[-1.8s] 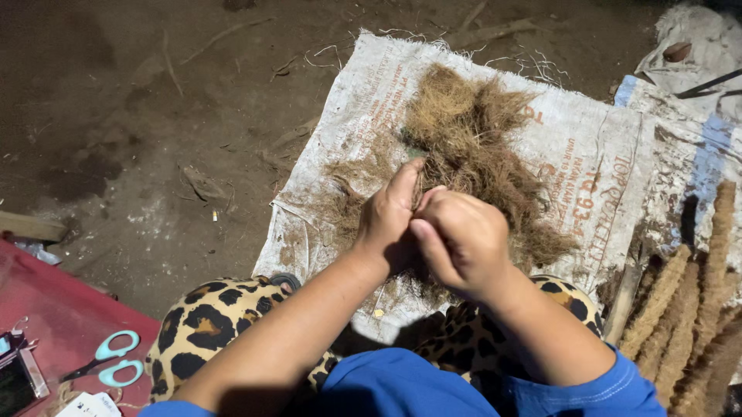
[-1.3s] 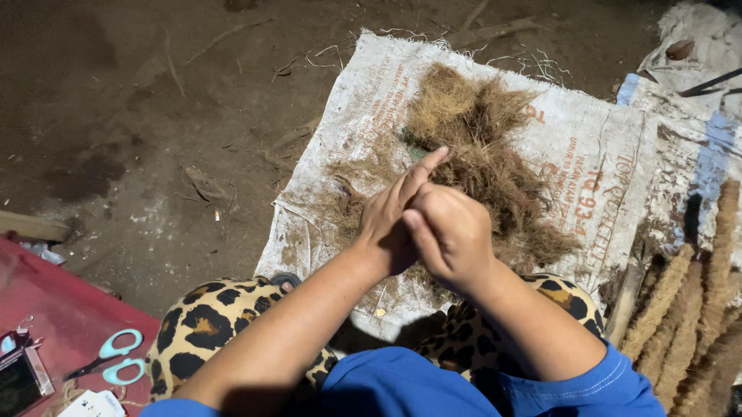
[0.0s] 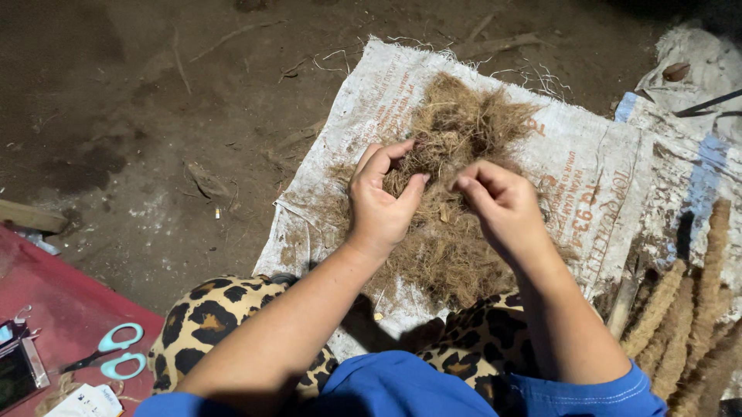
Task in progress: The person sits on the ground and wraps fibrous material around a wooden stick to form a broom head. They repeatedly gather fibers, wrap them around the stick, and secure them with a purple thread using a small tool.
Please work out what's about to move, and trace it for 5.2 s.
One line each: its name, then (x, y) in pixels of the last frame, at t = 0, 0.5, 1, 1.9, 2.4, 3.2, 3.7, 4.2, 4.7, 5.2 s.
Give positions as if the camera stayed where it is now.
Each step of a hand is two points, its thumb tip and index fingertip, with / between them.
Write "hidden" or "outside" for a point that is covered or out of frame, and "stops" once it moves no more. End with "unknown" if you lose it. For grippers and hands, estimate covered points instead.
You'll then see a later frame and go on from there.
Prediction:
wooden stick wrapped in brown fibers: (423, 164) (423, 181) (425, 183) (432, 215) (426, 191) (411, 188) (406, 183) (406, 182) (400, 171) (408, 171)
left hand: (425, 179)/(415, 145) (420, 183)/(424, 161) (419, 177)/(423, 186) (447, 201)/(455, 187) (440, 180)/(401, 151) (426, 187)/(380, 151) (416, 181)/(415, 150) (410, 186)/(403, 158) (402, 179)/(394, 173) (408, 171)/(396, 145)
right hand: (461, 183)/(456, 190) (429, 180)/(452, 196) (441, 164)/(452, 194) (469, 196)/(464, 198) (492, 163)/(483, 145) (436, 193)/(442, 184) (419, 195)/(431, 192) (422, 199)/(435, 179) (403, 205)/(424, 183) (406, 193)/(413, 188)

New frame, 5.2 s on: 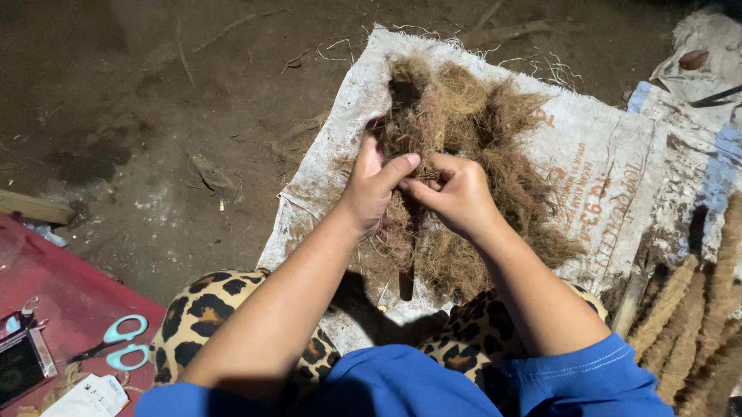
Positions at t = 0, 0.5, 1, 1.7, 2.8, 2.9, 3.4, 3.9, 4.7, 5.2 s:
wooden stick wrapped in brown fibers: (412, 162) (452, 143) (451, 142) (454, 141) (459, 134) (447, 137) (431, 145) (406, 153) (394, 138) (385, 145)
left hand: (410, 162)/(399, 136) (426, 180)/(408, 175) (427, 182)/(417, 164) (425, 180)/(411, 147) (448, 166)/(446, 107) (448, 157)/(458, 125) (437, 139)/(423, 159) (413, 139)/(400, 133) (394, 115)/(417, 122) (393, 134)/(392, 136)
right hand: (409, 184)/(416, 179) (448, 144)/(451, 144) (443, 145)/(447, 144) (438, 162)/(454, 162) (448, 170)/(457, 169) (442, 172)/(448, 165) (449, 164)/(447, 147) (456, 150)/(477, 176) (420, 152)/(419, 150) (455, 130)/(461, 155)

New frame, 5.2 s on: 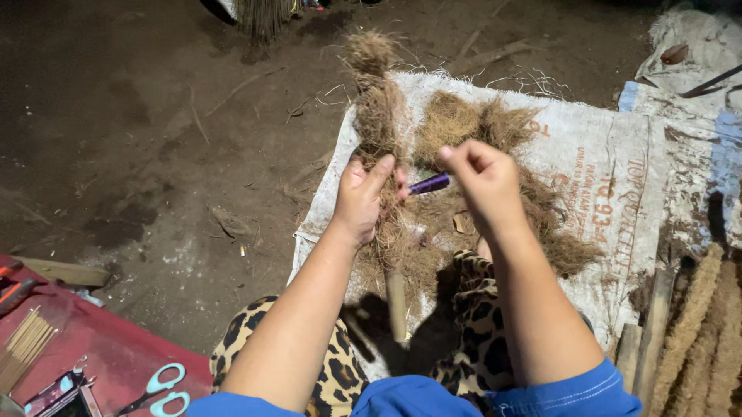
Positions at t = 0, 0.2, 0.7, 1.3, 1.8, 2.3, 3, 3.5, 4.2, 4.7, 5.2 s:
wooden stick wrapped in brown fibers: (383, 174) (401, 185) (409, 198) (424, 187) (429, 183) (415, 199) (414, 205) (411, 211) (410, 216) (411, 214) (387, 210)
left hand: (387, 163)/(388, 164) (408, 180)/(408, 194) (418, 198)/(414, 206) (417, 212)/(422, 193) (398, 185)/(403, 175) (398, 175)/(428, 184) (398, 185)/(424, 202) (408, 187)/(403, 221) (415, 196)/(413, 220) (416, 194)/(422, 220) (380, 175)/(382, 213)
right hand: (443, 152)/(453, 173) (485, 134)/(501, 161) (473, 134)/(489, 159) (433, 156)/(452, 157) (414, 168)/(434, 177) (417, 190)/(432, 188) (415, 198)/(428, 198) (432, 199)/(444, 192) (453, 176)/(452, 169) (447, 178)/(448, 173) (474, 170)/(496, 189)

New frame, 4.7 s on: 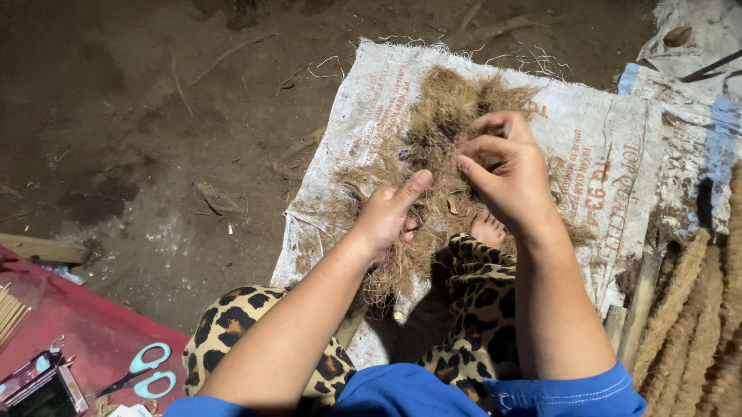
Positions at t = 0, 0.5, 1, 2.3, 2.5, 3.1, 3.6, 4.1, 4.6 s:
wooden stick wrapped in brown fibers: (417, 197) (392, 191) (413, 179) (435, 171) (422, 170) (441, 164) (433, 164) (449, 155) (446, 154)
left hand: (425, 176)/(427, 203) (387, 154)/(386, 195) (421, 173)/(395, 207) (435, 193)/(428, 173) (410, 183)/(412, 179) (443, 187)/(422, 165) (420, 169)/(418, 157) (437, 176)/(430, 139) (433, 179)/(422, 153)
right hand: (459, 160)/(460, 155) (485, 153)/(508, 174) (398, 217)/(421, 225) (398, 187)/(412, 197) (400, 189)/(417, 198) (465, 172)/(486, 201) (417, 179)/(432, 201) (457, 154)/(457, 183) (479, 142)/(489, 182)

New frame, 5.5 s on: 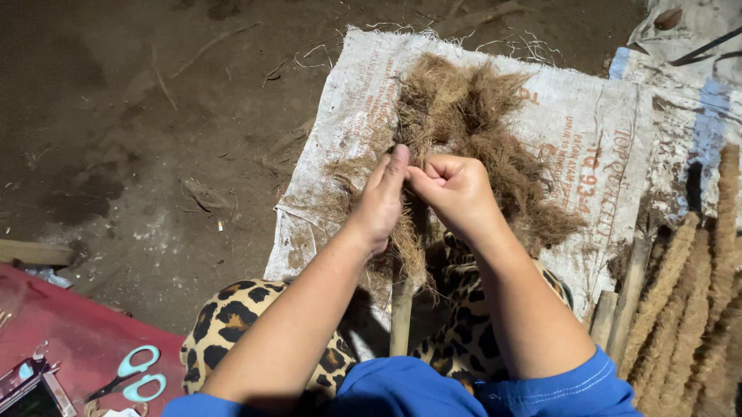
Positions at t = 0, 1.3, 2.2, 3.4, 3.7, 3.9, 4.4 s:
wooden stick wrapped in brown fibers: (415, 185) (413, 173) (416, 171) (441, 195) (444, 190) stops
left hand: (396, 150)/(398, 151) (397, 167)/(415, 175) (420, 184)/(412, 170) (442, 198)/(453, 175) (443, 195)/(451, 168) (441, 194)/(450, 169) (436, 195)/(447, 171)
right hand: (411, 173)/(447, 192) (398, 198)/(404, 193) (437, 173)/(454, 179) (467, 159)/(485, 179) (486, 156)/(484, 163) (465, 158)/(468, 163) (460, 146)/(444, 148)

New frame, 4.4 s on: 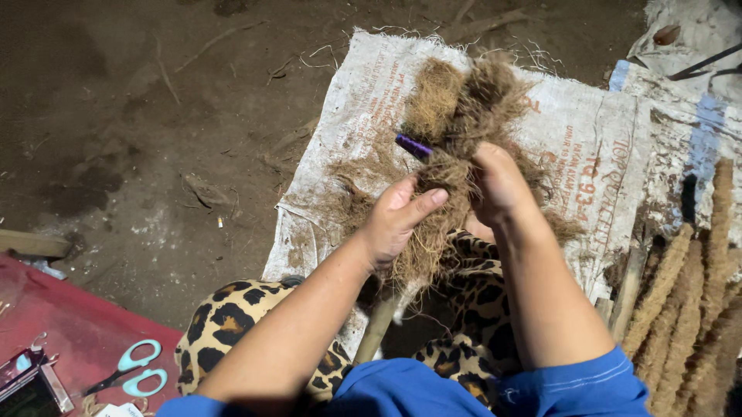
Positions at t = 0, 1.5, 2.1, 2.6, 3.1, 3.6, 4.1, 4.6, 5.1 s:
wooden stick wrapped in brown fibers: (446, 185) (434, 164) (435, 173) (445, 188) (444, 190) (420, 167) (420, 139) (417, 143) (434, 145)
left hand: (442, 194)/(452, 171) (416, 185)/(404, 154) (400, 155)/(404, 134) (400, 166)/(466, 196) (419, 179)/(449, 185) (401, 160)/(391, 165) (404, 174)/(384, 141) (410, 160)/(389, 167) (421, 160)/(418, 156)
right hand: (465, 147)/(449, 148) (412, 174)/(441, 192) (449, 156)/(471, 175) (461, 175)/(490, 196) (460, 174)/(482, 181) (428, 178)/(462, 190) (401, 161)/(434, 183) (411, 153)/(431, 165) (430, 145)/(445, 174)

